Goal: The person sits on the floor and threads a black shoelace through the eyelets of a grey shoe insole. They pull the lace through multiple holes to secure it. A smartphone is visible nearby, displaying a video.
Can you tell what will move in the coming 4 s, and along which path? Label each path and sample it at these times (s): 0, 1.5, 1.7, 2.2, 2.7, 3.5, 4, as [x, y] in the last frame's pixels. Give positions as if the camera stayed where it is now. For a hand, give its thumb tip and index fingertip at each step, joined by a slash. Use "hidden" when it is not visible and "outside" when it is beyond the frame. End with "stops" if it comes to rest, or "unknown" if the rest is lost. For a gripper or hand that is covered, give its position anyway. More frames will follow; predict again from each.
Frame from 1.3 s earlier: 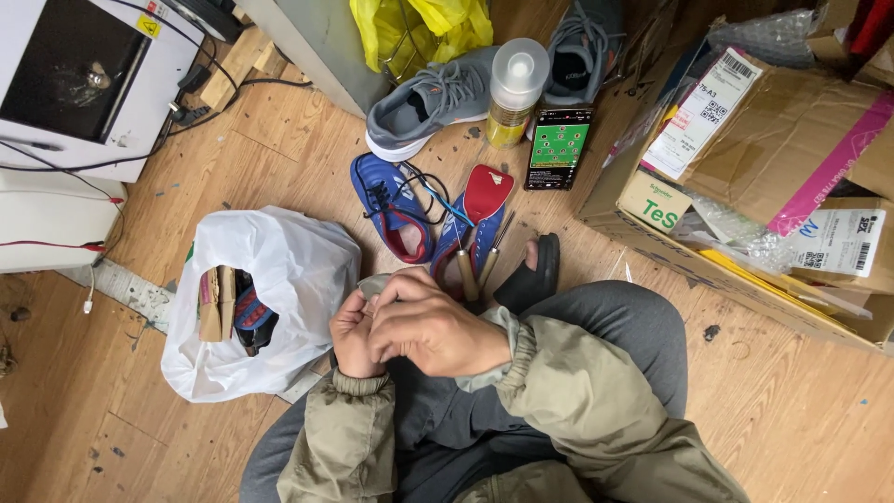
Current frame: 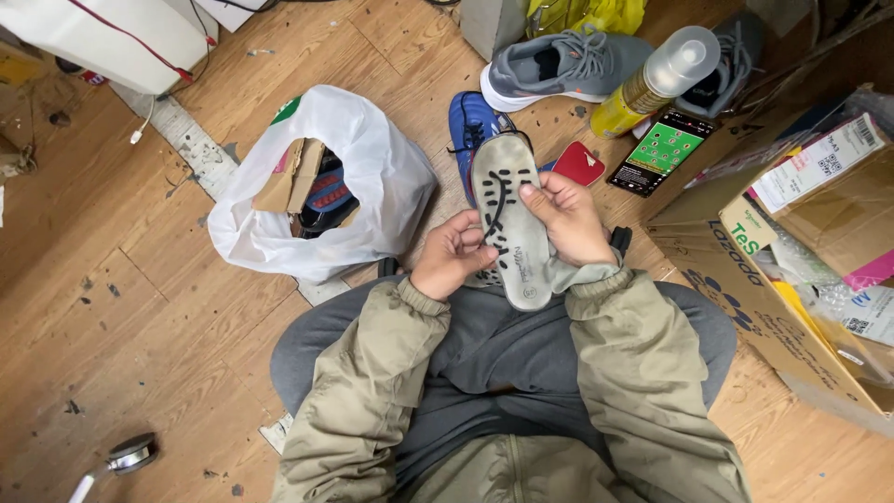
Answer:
pair of grey insoles with black markings: [511, 221] [454, 176] [480, 189] [498, 199] [499, 189] [497, 190] [460, 202]
left hand: [498, 252]/[494, 219] [446, 176]/[432, 159] [470, 190]/[459, 177] [487, 205]/[462, 191] [463, 206]/[444, 188] [490, 206]/[465, 191] [452, 225]/[430, 213]
right hand: [522, 187]/[521, 191] [588, 154]/[592, 132] [545, 198]/[547, 186] [556, 219]/[550, 208] [569, 219]/[567, 213] [541, 225]/[546, 199] [542, 217]/[567, 211]

